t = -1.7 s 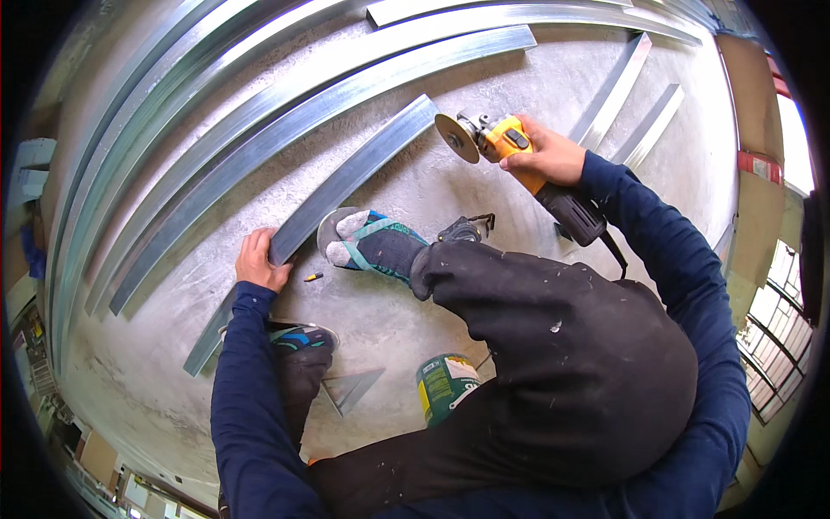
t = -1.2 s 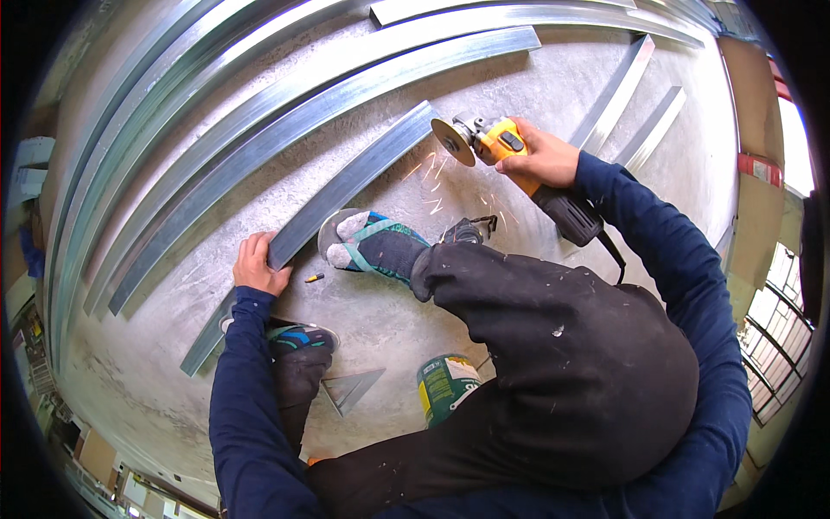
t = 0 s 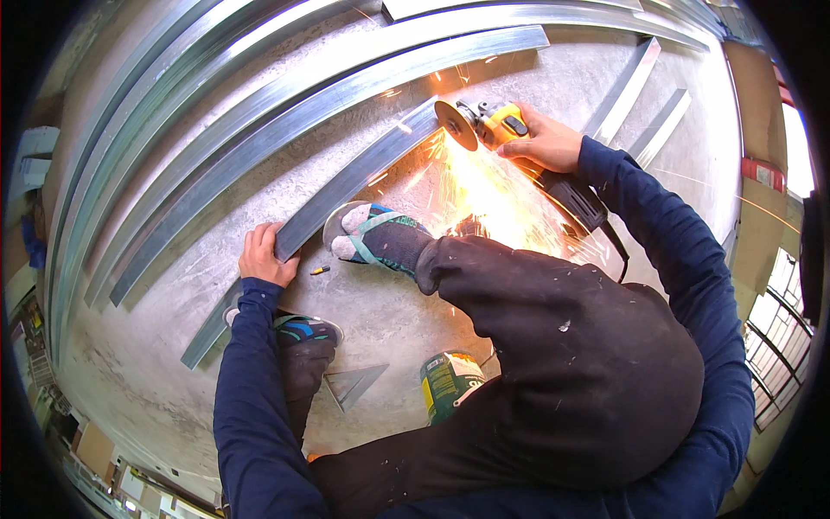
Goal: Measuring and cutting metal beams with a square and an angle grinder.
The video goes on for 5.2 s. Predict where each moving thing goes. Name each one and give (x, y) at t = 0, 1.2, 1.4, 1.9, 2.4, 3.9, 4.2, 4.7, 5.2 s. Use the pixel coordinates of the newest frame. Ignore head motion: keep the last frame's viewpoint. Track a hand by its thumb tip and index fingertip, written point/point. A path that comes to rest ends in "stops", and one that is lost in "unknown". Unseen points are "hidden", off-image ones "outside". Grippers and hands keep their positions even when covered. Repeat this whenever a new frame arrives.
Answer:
yellow and black angle grinder: (523, 151) (518, 145) (515, 140) (519, 145) (514, 138) (517, 128) (531, 141) (522, 159) (518, 157)
right hand: (497, 149)/(506, 113) (496, 143)/(504, 107) (490, 137)/(496, 105) (497, 144)/(502, 107) (487, 134)/(495, 100) (488, 122)/(497, 83) (509, 133)/(514, 96) (500, 158)/(504, 122) (497, 156)/(506, 114)

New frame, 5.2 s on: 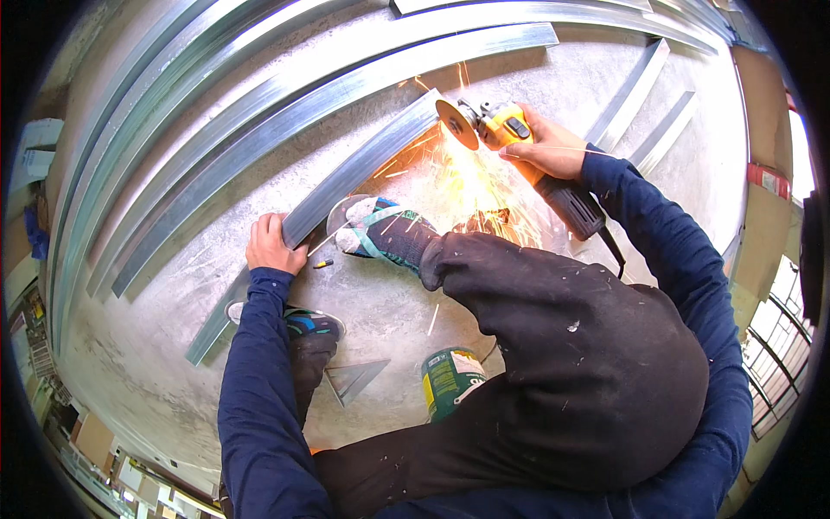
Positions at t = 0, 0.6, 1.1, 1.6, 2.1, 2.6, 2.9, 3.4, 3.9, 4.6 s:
yellow and black angle grinder: (524, 154) (521, 148) (517, 141) (515, 138) (516, 138) (512, 133) (514, 136) (509, 130) (510, 130) (529, 140)
right hand: (502, 152)/(513, 111) (500, 148)/(511, 104) (491, 139)/(503, 106) (492, 137)/(500, 100) (497, 136)/(505, 104) (487, 129)/(493, 94) (491, 135)/(497, 98) (483, 126)/(491, 94) (482, 125)/(493, 93) (505, 135)/(510, 99)

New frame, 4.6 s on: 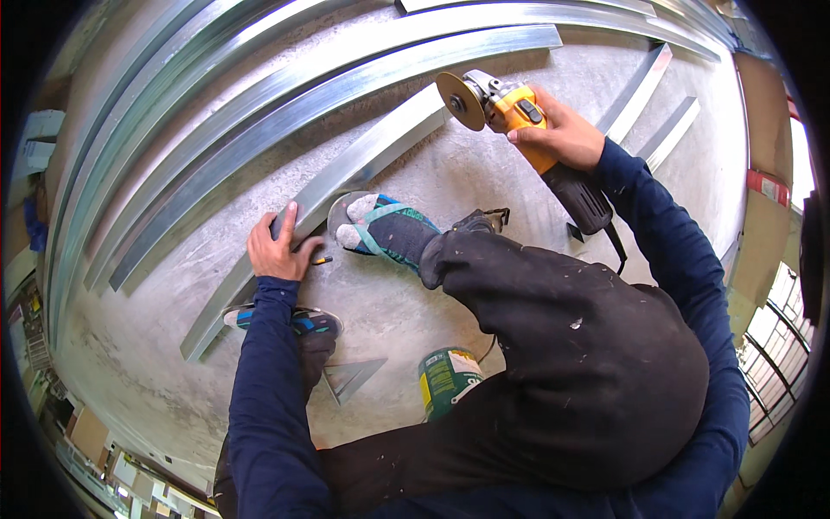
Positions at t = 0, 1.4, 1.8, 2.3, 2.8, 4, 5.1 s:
yellow and black angle grinder: (533, 141) (524, 141) (524, 143) (520, 135) (521, 136) (513, 130) (519, 141)
right hand: (510, 136)/(516, 99) (501, 140)/(512, 103) (501, 142)/(513, 104) (497, 133)/(502, 96) (496, 135)/(506, 97) (492, 126)/(498, 92) (496, 141)/(508, 99)

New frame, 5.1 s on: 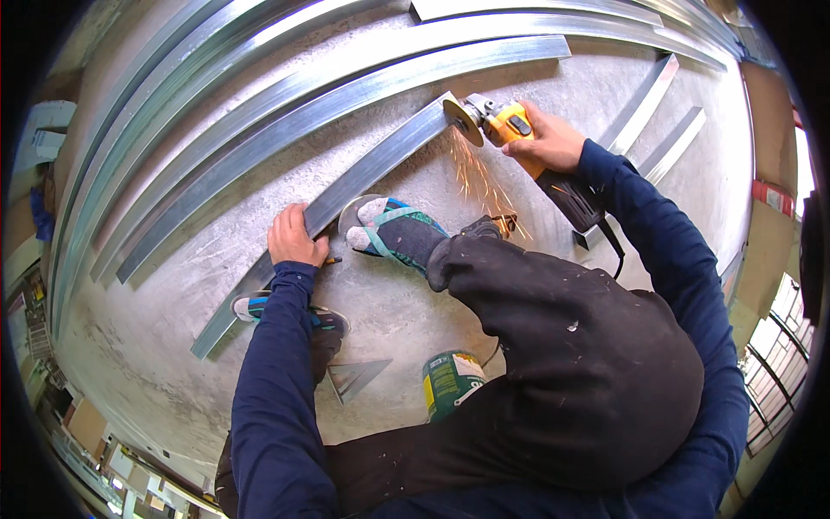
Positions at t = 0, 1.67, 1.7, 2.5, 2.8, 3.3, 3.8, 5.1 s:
yellow and black angle grinder: (527, 149) (552, 171) (552, 171) (525, 190) (560, 170) (520, 164) (520, 165) (528, 151)
longer galvanized square steel beam: (323, 105) (318, 119) (319, 121) (359, 149) stops
left hand: (320, 236)/(303, 205) (246, 182)/(227, 159) (250, 183)/(231, 161) (318, 187)/(296, 173) (320, 186)/(297, 171) (324, 187)/(298, 171) stops
right hand: (504, 148)/(517, 108) (543, 169)/(544, 144) (544, 169)/(544, 144) (511, 187)/(514, 153) (549, 163)/(555, 139) (497, 159)/(501, 123) (499, 162)/(505, 127) (504, 140)/(511, 108)

